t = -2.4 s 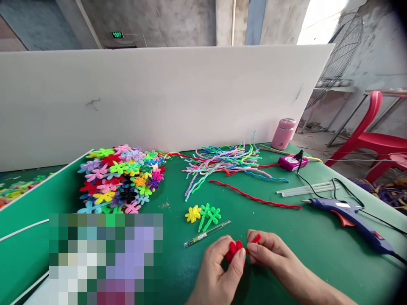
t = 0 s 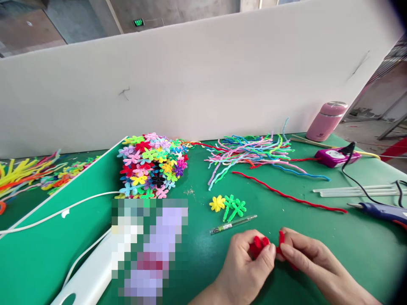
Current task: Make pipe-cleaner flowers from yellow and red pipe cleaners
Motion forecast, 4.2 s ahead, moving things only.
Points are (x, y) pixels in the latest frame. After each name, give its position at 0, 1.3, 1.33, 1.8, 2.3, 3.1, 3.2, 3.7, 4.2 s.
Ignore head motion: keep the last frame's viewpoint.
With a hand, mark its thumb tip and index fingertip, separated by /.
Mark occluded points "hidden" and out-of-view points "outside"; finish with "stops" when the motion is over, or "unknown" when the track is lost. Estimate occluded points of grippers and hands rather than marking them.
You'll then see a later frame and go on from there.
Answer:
red pipe-cleaner flower: (265, 246) (269, 240) (269, 240) (269, 241) (263, 237) (266, 237) (268, 238) (265, 239) (262, 237)
left hand: (275, 243)/(268, 262) (278, 239)/(275, 258) (279, 240)/(276, 260) (277, 240)/(274, 259) (266, 230)/(263, 247) (275, 235)/(270, 252) (277, 238)/(272, 256) (276, 239)/(273, 253) (273, 234)/(266, 247)
right hand: (282, 246)/(289, 265) (283, 242)/(287, 265) (283, 241)/(287, 265) (284, 241)/(287, 267) (285, 246)/(275, 229) (284, 237)/(294, 255) (284, 235)/(295, 254) (285, 239)/(291, 256) (284, 238)/(282, 243)

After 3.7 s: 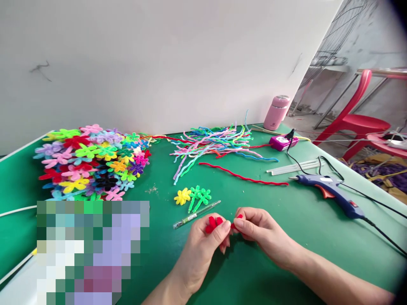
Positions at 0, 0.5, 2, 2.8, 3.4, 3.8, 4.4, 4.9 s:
red pipe-cleaner flower: (220, 224) (218, 222) (221, 227) (216, 221) (218, 222) (219, 226) (216, 222) (213, 215)
left hand: (230, 221)/(228, 234) (228, 217)/(221, 231) (232, 223)/(228, 242) (225, 215)/(218, 228) (230, 218)/(224, 232) (230, 222)/(230, 241) (224, 222)/(229, 235) (222, 210)/(219, 228)
right hand: (235, 219)/(243, 233) (236, 218)/(236, 223) (234, 219)/(245, 234) (236, 228)/(229, 218) (237, 224)/(242, 235) (236, 219)/(245, 232) (231, 216)/(238, 220) (224, 206)/(233, 216)

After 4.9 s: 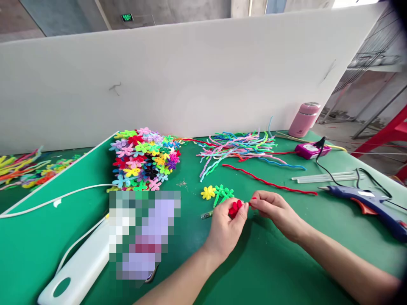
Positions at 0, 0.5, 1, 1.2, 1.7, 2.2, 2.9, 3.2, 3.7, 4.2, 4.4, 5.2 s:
red pipe-cleaner flower: (239, 207) (235, 205) (236, 206) (235, 205) (235, 205) (236, 207) (237, 196) (234, 195) (237, 200) (234, 204) (233, 204) (251, 239)
left hand: (248, 204)/(246, 219) (244, 202)/(243, 213) (246, 203)/(243, 213) (246, 202)/(243, 211) (247, 203)/(243, 212) (248, 206)/(247, 216) (244, 200)/(246, 207) (244, 198)/(243, 204) (242, 198)/(240, 213) (245, 204)/(239, 220) (247, 204)/(242, 218) (250, 225)/(260, 231)
right hand: (250, 201)/(258, 211) (252, 212)/(248, 203) (253, 215)/(251, 213) (253, 215)/(250, 210) (252, 213)/(250, 209) (252, 204)/(258, 217) (252, 199)/(250, 211) (252, 211)/(250, 211) (255, 215)/(250, 214) (254, 218)/(249, 213) (253, 217)/(252, 216) (259, 217)/(263, 219)

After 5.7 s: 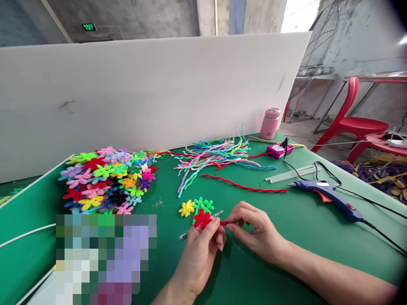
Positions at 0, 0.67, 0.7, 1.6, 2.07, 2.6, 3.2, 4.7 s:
red pipe-cleaner flower: (207, 220) (210, 222) (210, 222) (229, 215) (230, 209) (231, 211) (227, 213) (213, 205)
clear green pen: (188, 235) (188, 235) (188, 235) (188, 235) (188, 235) (188, 235) (188, 235) (215, 244)
left hand: (219, 217)/(218, 232) (223, 221)/(221, 238) (223, 221)/(221, 238) (230, 231)/(222, 245) (228, 227)/(233, 243) (227, 237)/(232, 245) (224, 232)/(227, 246) (208, 220)/(210, 231)
right hand: (230, 227)/(228, 225) (232, 233)/(238, 236) (232, 231)/(238, 235) (231, 218)/(235, 223) (231, 211)/(232, 213) (228, 218)/(233, 228) (223, 220)/(226, 225) (238, 195)/(235, 192)

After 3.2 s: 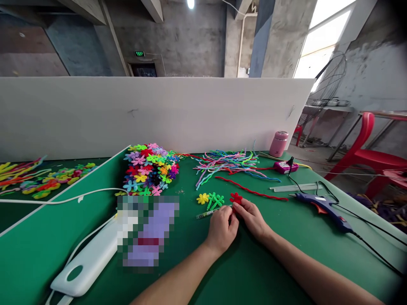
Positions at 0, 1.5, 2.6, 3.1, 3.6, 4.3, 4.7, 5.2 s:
red pipe-cleaner flower: (236, 201) (224, 196) (223, 199) stops
long wavy red pipe cleaner: (249, 191) (247, 189) (244, 190) (223, 199) (230, 214) (235, 216) (226, 211) (215, 205)
clear green pen: (209, 213) (224, 225) hidden hidden (207, 222) stops
left hand: (232, 214)/(234, 223) (220, 205)/(221, 214) (233, 214)/(228, 200) (218, 205)/(217, 195) (227, 210)/(233, 203) (232, 216)/(235, 215) unknown
right hand: (233, 203)/(234, 209) (246, 190)/(244, 188) (241, 183)/(239, 185) (229, 192)/(226, 191) (230, 193)/(226, 189) (240, 183)/(240, 175) (240, 182)/(241, 172) (243, 174)/(232, 177)

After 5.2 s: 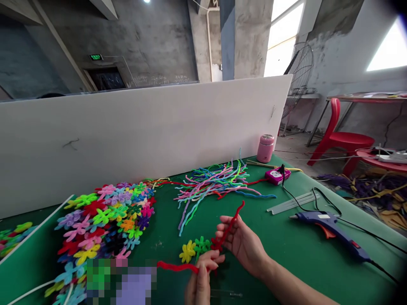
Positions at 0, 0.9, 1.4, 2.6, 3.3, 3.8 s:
long wavy red pipe cleaner: (209, 258) (257, 266) (239, 278) (239, 245) (230, 245) (229, 245)
left hand: (201, 260)/(214, 271) (227, 279)/(231, 282) (224, 285)/(225, 287) (225, 283)/(229, 287) (231, 294)/outside (227, 289)/outside
right hand: (236, 213)/(223, 219) (244, 233)/(236, 235) (232, 268)/(234, 280) (227, 271)/(221, 266) (226, 282)/(223, 278) (227, 277)/(223, 274)

